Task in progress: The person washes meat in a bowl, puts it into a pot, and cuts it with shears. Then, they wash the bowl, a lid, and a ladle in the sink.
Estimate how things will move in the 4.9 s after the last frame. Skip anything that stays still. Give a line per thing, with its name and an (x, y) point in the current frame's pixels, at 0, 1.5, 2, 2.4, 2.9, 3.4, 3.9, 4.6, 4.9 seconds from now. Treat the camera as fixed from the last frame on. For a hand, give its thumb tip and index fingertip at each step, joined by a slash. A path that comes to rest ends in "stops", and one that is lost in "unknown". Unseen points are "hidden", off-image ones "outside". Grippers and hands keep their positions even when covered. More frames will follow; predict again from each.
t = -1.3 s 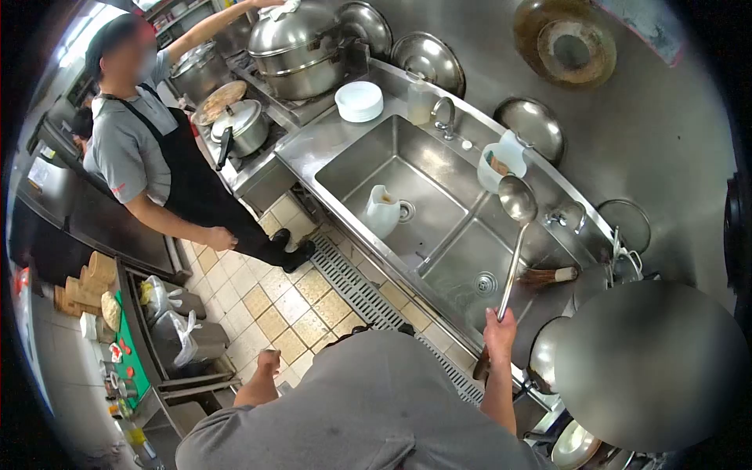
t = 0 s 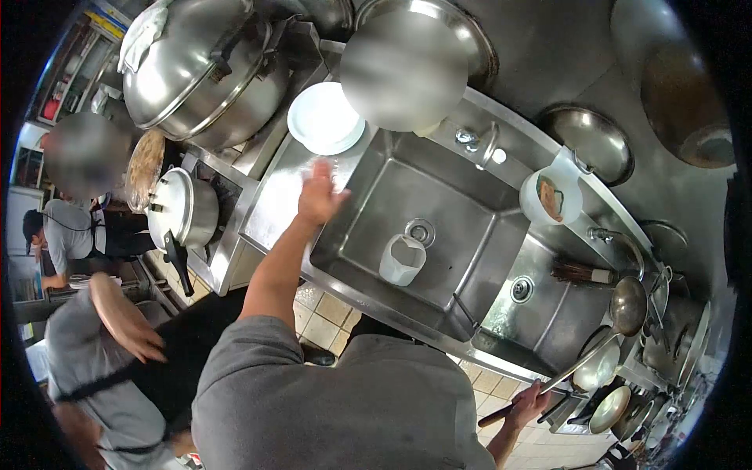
long steel ladle with wooden handle: (569, 370) (541, 393) (525, 383) (592, 401) (647, 337) (644, 349) stops
steel lid with golden underside: (586, 143) (586, 143) (586, 143) (586, 143) (586, 143) (605, 135) (564, 266) (553, 304) (551, 306)
curved steel faucet: (484, 141) (472, 133) (476, 138) (471, 131) (471, 120) stops
left hand: (347, 191)/(330, 166) (457, 124)/(461, 129) (461, 125)/(463, 124) (462, 135)/(462, 140) (555, 178)/(551, 177) (606, 159)/(609, 157) (557, 245)/(562, 247) (541, 298)/(548, 290) (545, 300)/(550, 293)
right hand: (539, 378)/(537, 380) (506, 411)/(501, 417) (493, 407)/(488, 414) (575, 405)/(574, 405) (647, 349)/(648, 340) (588, 399)/(588, 394) (588, 319)/(589, 305) (619, 244)/(610, 240) (616, 240)/(617, 232)

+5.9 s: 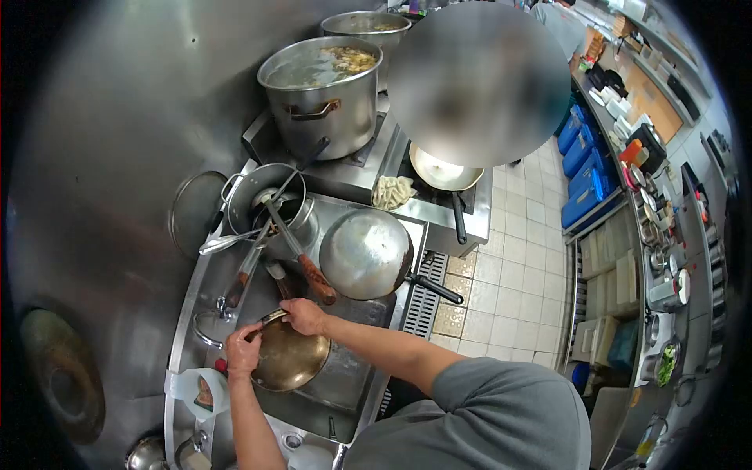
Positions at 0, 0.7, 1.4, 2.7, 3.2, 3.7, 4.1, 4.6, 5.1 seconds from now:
steel lid with golden underside: (288, 351) (278, 350) (268, 360) (274, 352) (282, 350) (270, 347) (291, 335) (286, 360) (280, 381)
left hand: (258, 333)/(259, 324) (248, 350)/(241, 331) (252, 394)/(229, 383) (255, 324)/(257, 315) (267, 341)/(250, 332) (244, 330)/(263, 324) (260, 360)/(260, 353) (271, 368)/(268, 363) (243, 426)/(241, 425)
right hand: (283, 317)/(286, 310) (257, 325)/(254, 316) (269, 320)/(268, 300) (272, 349)/(270, 328) (302, 339)/(297, 332) (288, 361)/(270, 338) (251, 360)/(251, 360) (254, 356)/(253, 346) (250, 389)/(244, 390)

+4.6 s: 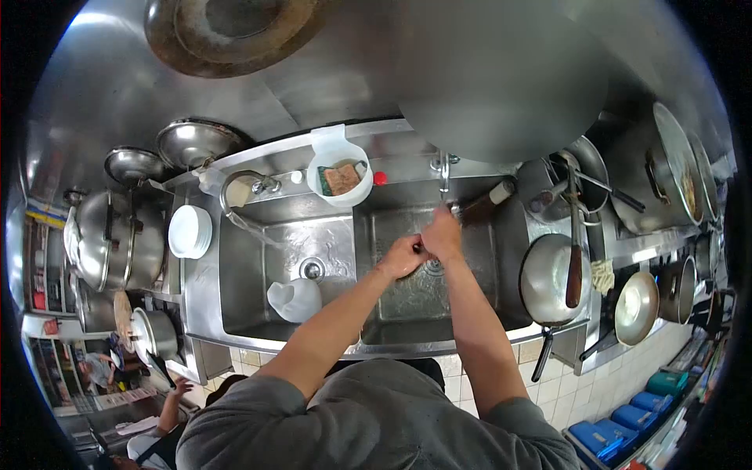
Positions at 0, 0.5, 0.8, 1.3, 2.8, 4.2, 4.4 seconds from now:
steel lid with golden underside: (423, 247) (395, 255) (409, 237) (399, 271) (380, 251) (370, 280) (370, 273)
brown sponge: (342, 179) (342, 179) (342, 179) (342, 179) (362, 274) (364, 242) (372, 230)
left hand: (427, 245)/(426, 238) (332, 236)/(330, 232) (251, 181)/(258, 189) (303, 237)/(301, 229) (352, 248)/(355, 239) (344, 276)/(354, 256) (338, 279)/(346, 259)
right hand: (427, 220)/(433, 213) (399, 236)/(391, 229) (424, 229)/(413, 217) (421, 251)/(411, 246) (368, 281)/(361, 260) (371, 234)/(365, 225) (376, 214)/(375, 201)

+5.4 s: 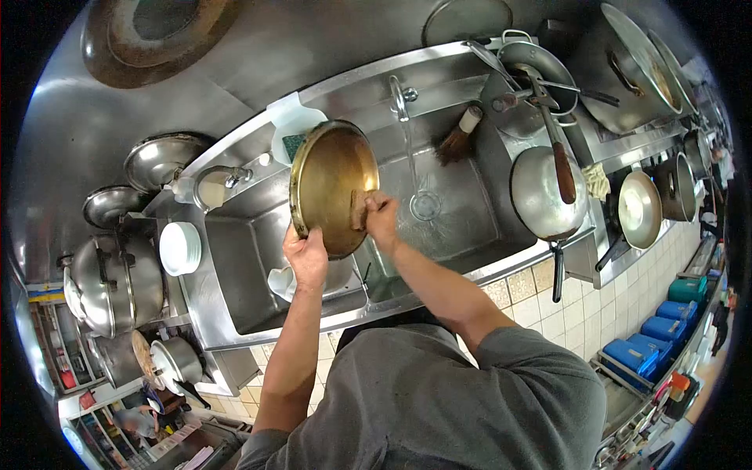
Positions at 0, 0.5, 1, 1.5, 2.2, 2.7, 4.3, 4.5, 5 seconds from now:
steel lid with golden underside: (334, 189) (335, 212) (289, 265) (290, 248) (413, 210) (440, 187) (448, 170) (427, 187) (451, 166)
brown sponge: (361, 209) (365, 179) (324, 281) (300, 276) (319, 138) stops
left hand: (319, 223)/(319, 209) (315, 244)/(312, 229) (261, 268)/(265, 258) (258, 263)/(266, 252) (382, 201)/(381, 188) (436, 151)/(429, 136) (402, 173)/(408, 168) (399, 181)/(400, 177) (421, 192)/(417, 183)
right hand: (367, 197)/(377, 195) (367, 177)/(374, 170) (298, 290)/(292, 279) (293, 301)/(291, 290) (396, 139)/(390, 135) (462, 165)/(459, 150) (376, 128)/(382, 134) (382, 140)/(398, 135) (474, 167)/(485, 138)

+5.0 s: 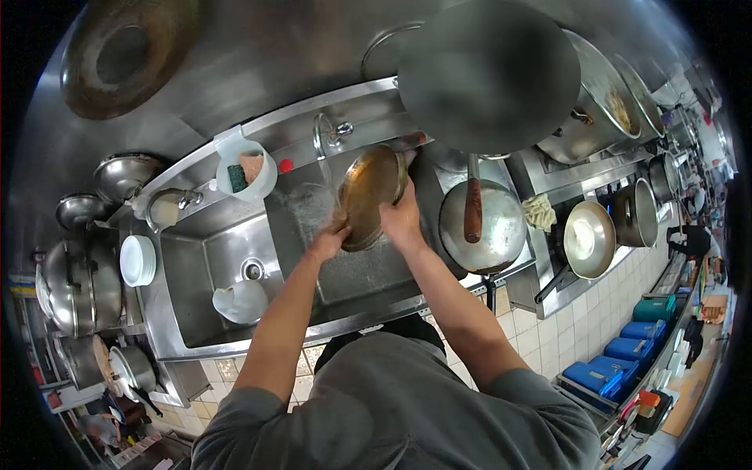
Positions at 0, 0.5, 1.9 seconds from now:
steel lid with golden underside: (371, 196) (341, 216) (346, 199)
left hand: (346, 220)/(345, 212) (326, 185)/(333, 184) (344, 161)/(352, 173)
right hand: (385, 198)/(400, 169) (366, 252)/(363, 209) (351, 237)/(374, 205)

